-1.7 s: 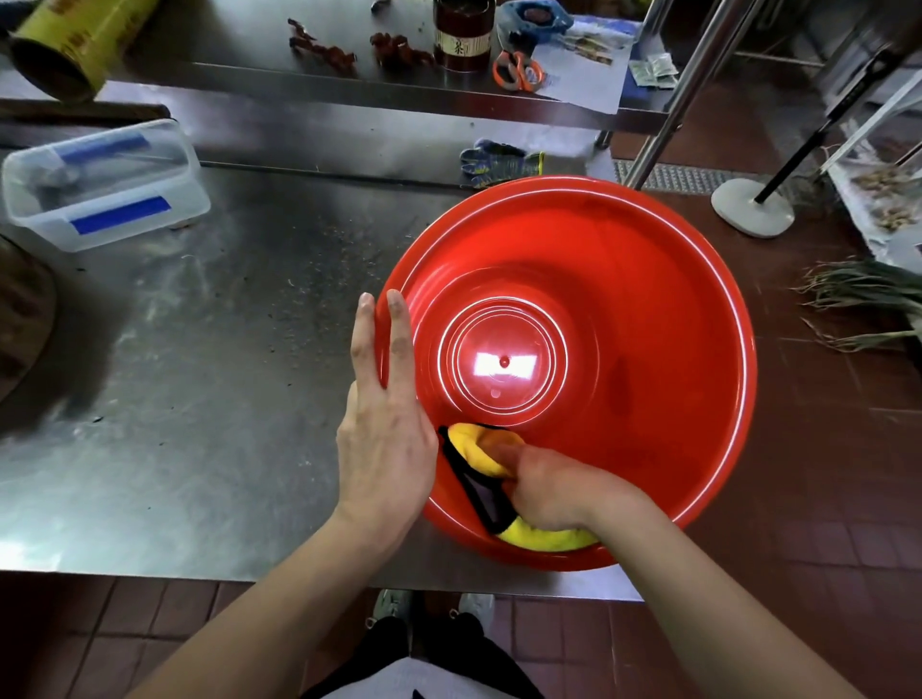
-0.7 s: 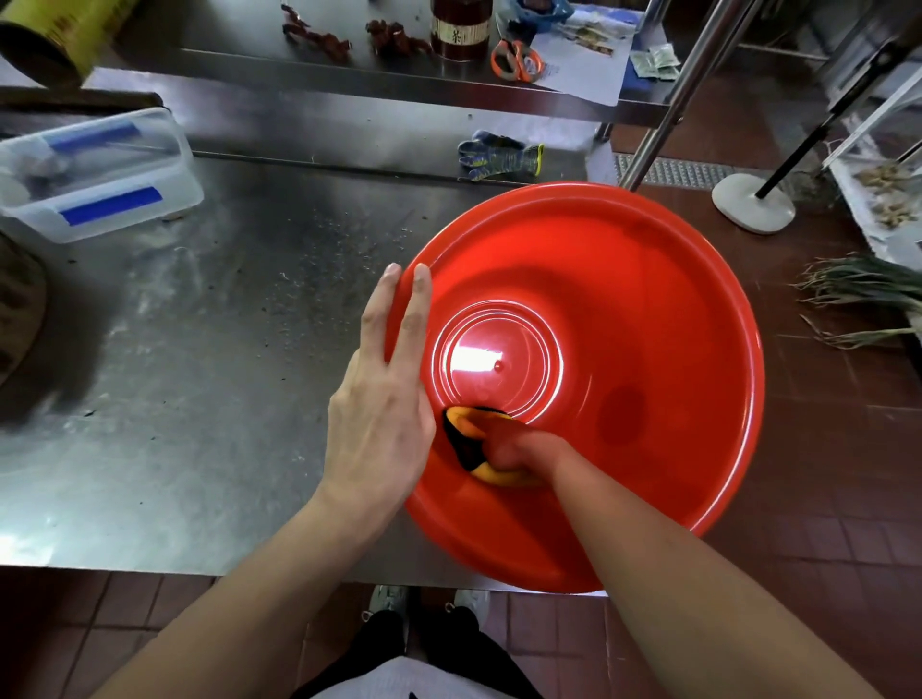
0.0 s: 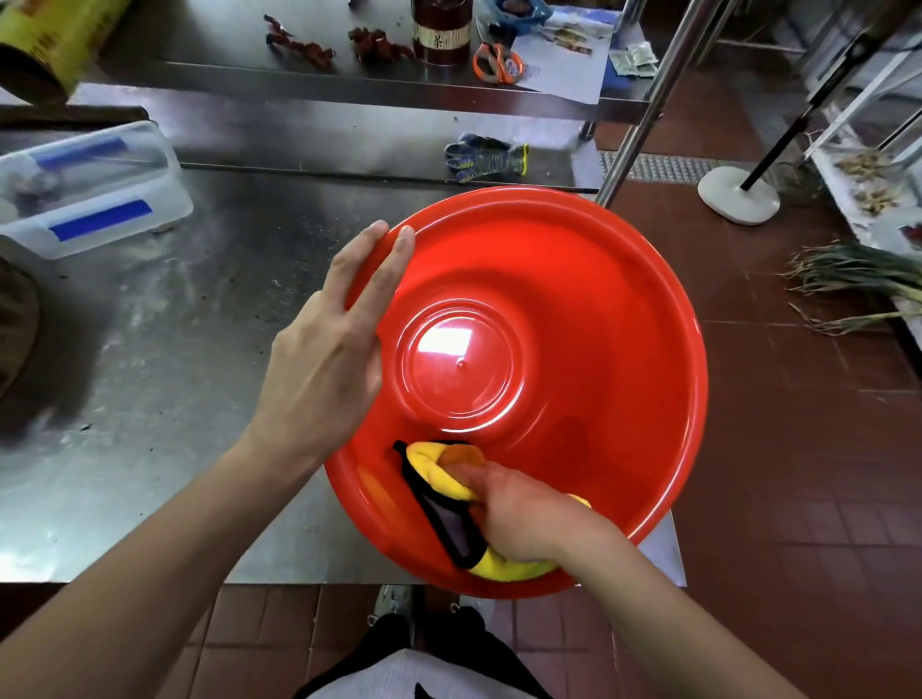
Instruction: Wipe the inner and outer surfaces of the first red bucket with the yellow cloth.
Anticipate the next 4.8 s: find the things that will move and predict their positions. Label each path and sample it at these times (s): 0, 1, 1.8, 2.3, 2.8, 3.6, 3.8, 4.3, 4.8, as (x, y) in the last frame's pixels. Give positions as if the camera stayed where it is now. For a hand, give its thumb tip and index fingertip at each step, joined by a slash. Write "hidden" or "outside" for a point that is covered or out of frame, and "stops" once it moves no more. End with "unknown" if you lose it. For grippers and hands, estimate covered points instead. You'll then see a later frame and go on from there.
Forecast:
red plastic bucket: (516, 389) (529, 397) (538, 403) (546, 398) (555, 393) (544, 376) (560, 387) (567, 382) (566, 397)
yellow cloth with black trim: (478, 512) (471, 445) (474, 433) (464, 436) (452, 438) (511, 508) (517, 473) (503, 441) (534, 479)
left hand: (359, 342)/(403, 230) (389, 320)/(391, 218) (391, 408)/(351, 321) unknown
right hand: (475, 498)/(434, 457) (469, 457)/(455, 420) (480, 428)/(458, 403) unknown

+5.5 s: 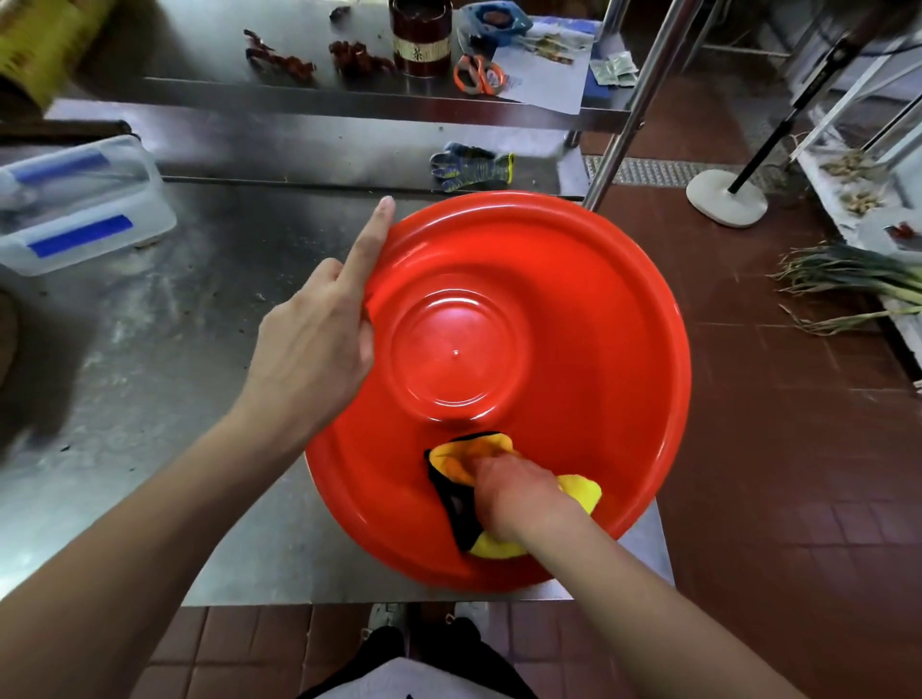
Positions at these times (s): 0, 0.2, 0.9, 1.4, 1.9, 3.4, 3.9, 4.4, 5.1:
red plastic bucket: (498, 391) (510, 385) (519, 378) (533, 361) (527, 360) (472, 374) (480, 381) (492, 383) (498, 394)
yellow cloth with black trim: (496, 496) (489, 462) (480, 434) (480, 428) (481, 427) (427, 489) (451, 504) (457, 454) (480, 503)
left hand: (367, 315)/(389, 192) (382, 301)/(411, 182) (385, 301)/(390, 195) (403, 341)/(366, 239) (404, 459)/(389, 357) (299, 414)/(306, 318) (305, 407)/(320, 318) (327, 410)/(341, 324) (322, 403)/(350, 312)
right hand: (474, 504)/(459, 459) (483, 481)/(445, 447) (479, 444)/(443, 424) (484, 426)/(456, 429) (492, 426)/(465, 431) (421, 479)/(402, 443) (453, 496)/(417, 454) (450, 459)/(422, 431) (481, 505)/(442, 462)

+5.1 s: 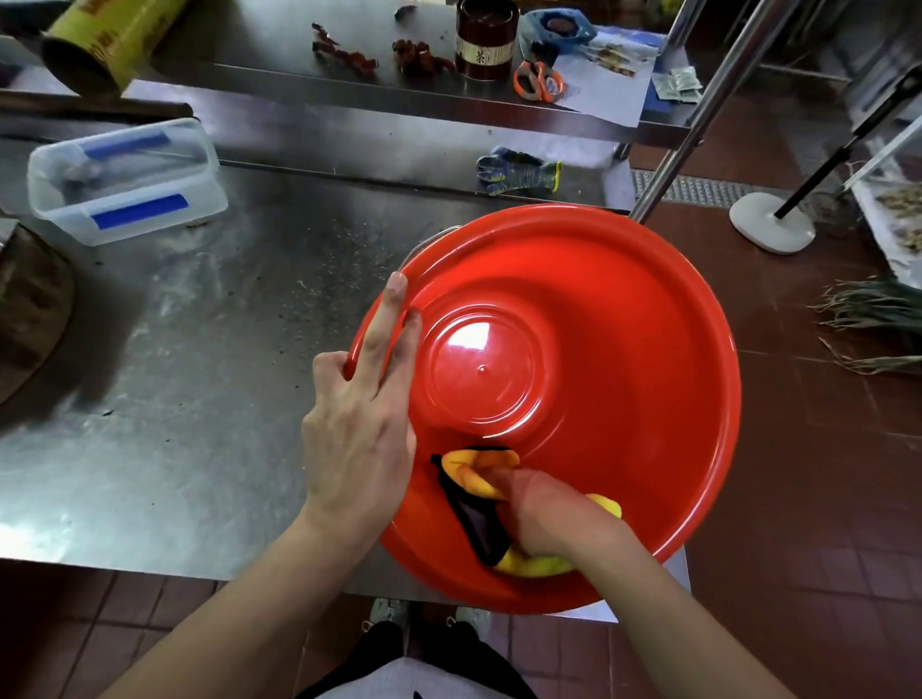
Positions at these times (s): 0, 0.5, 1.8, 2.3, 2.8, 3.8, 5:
red plastic bucket: (546, 405) (511, 403) hidden hidden (511, 376) (509, 382) (526, 399)
yellow cloth with black trim: (507, 512) (499, 544) hidden hidden (467, 440) (519, 479) (523, 486)
left hand: (369, 396)/(406, 309) (359, 352)/(412, 276) unknown
right hand: (508, 513)/(472, 466) (500, 531)/(458, 490) unknown

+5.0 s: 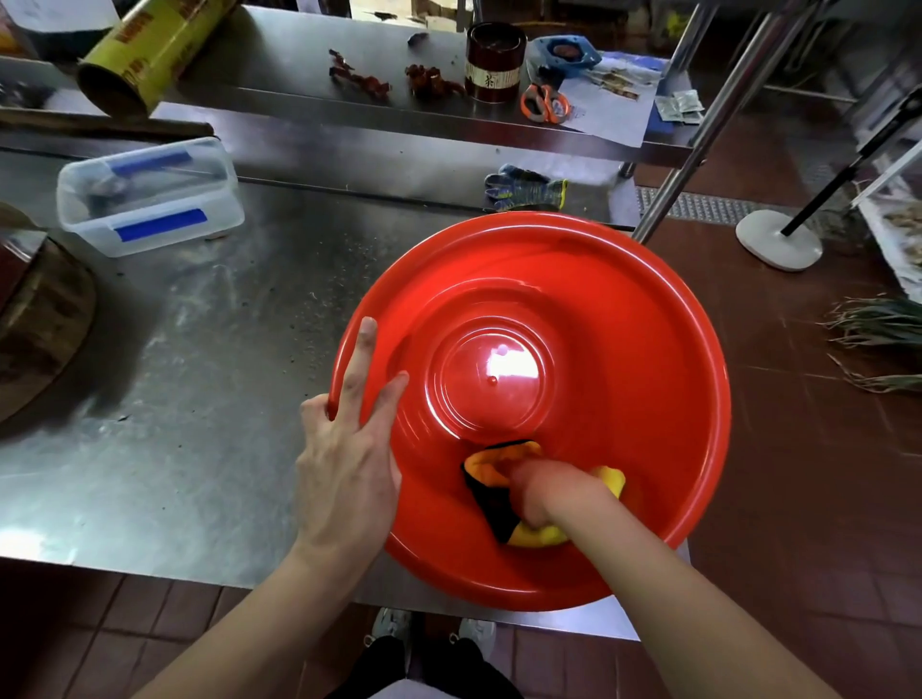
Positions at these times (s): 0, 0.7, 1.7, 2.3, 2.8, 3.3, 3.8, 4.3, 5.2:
red plastic bucket: (530, 408) (546, 415) (549, 414) (525, 417) (503, 419) (513, 408) (531, 400) (528, 400) (568, 427)
yellow cloth with black trim: (527, 496) (566, 541) (525, 464) (482, 462) (448, 460) (453, 454) (456, 461) (478, 522) (482, 469)
right hand: (525, 508)/(493, 480) (559, 544)/(526, 496) (518, 483)/(474, 444) unknown

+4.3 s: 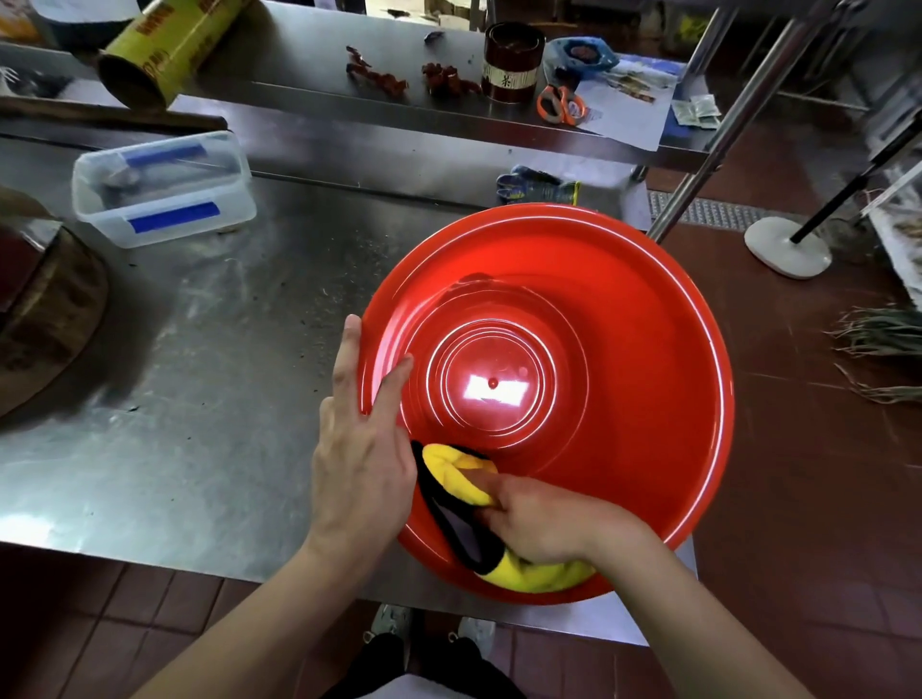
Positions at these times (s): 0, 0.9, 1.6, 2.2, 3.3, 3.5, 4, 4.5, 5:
red plastic bucket: (545, 402) (585, 430) (577, 424) (588, 432) (552, 417) (537, 413) (544, 413) (551, 407) (562, 408)
yellow cloth with black trim: (488, 522) (490, 469) (513, 532) (520, 522) (484, 471) (487, 469) (486, 461) (486, 458) (486, 473)
left hand: (388, 422)/(406, 355) (424, 432)/(433, 363) (406, 431)/(430, 345) (415, 434)/(442, 353) (392, 369)/(437, 308) (394, 351)/(437, 301) (396, 361)/(422, 301) (420, 441)/(428, 363) (401, 438)/(436, 357)
right hand: (481, 505)/(454, 458) (493, 479)/(480, 437) (521, 530)/(480, 472) (523, 520)/(501, 476) (482, 487)/(467, 441) (487, 482)/(457, 447) (488, 470)/(469, 423) (487, 466)/(472, 422) (488, 473)/(474, 439)

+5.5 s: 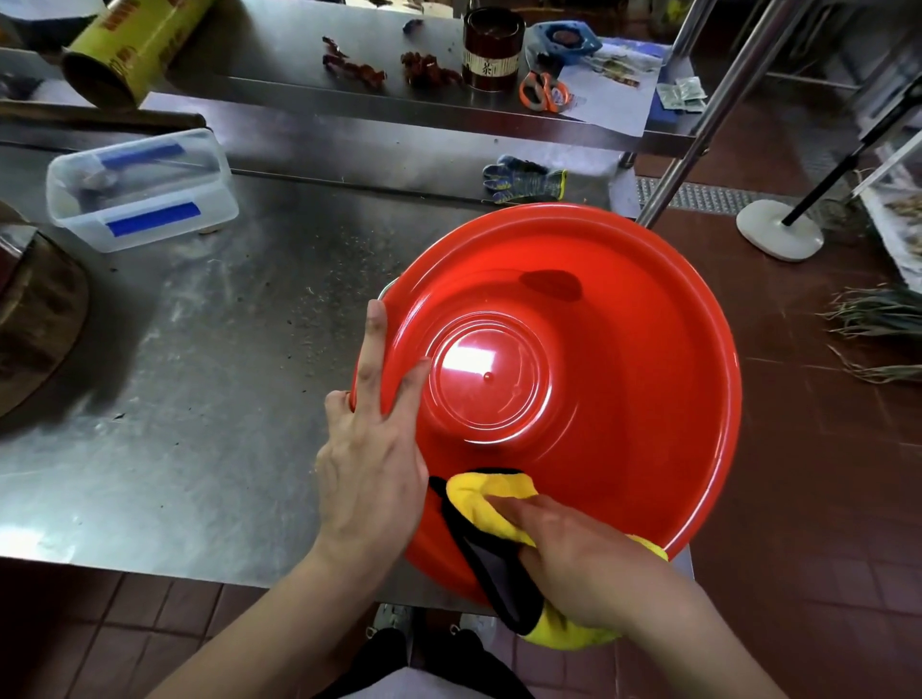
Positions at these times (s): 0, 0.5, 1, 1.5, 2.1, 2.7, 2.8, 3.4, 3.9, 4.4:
red plastic bucket: (549, 404) (563, 414) (550, 411) (521, 397) (517, 376) (510, 349) (510, 343) (479, 342) (479, 342) (492, 348)
yellow cloth with black trim: (527, 556) (532, 483) (544, 457) (565, 495) (609, 521) (635, 393) (634, 383) (628, 346) (628, 349) (655, 358)
left hand: (389, 433)/(425, 357) (403, 438)/(439, 374) (392, 438)/(427, 371) (375, 414)/(407, 342) (376, 387)/(410, 326) (372, 365)/(411, 315) (379, 355)/(413, 314) (429, 406)/(415, 382) (491, 483)/(485, 414) (508, 446)/(498, 413)
right hand: (524, 535)/(483, 482) (511, 489)/(484, 456) (512, 464)/(508, 456) (569, 494)/(539, 478) (591, 498)/(550, 477) (643, 386)/(626, 329) (647, 374)/(633, 319) (652, 341)/(655, 282) (647, 334)/(682, 288) (680, 349)/(706, 296)

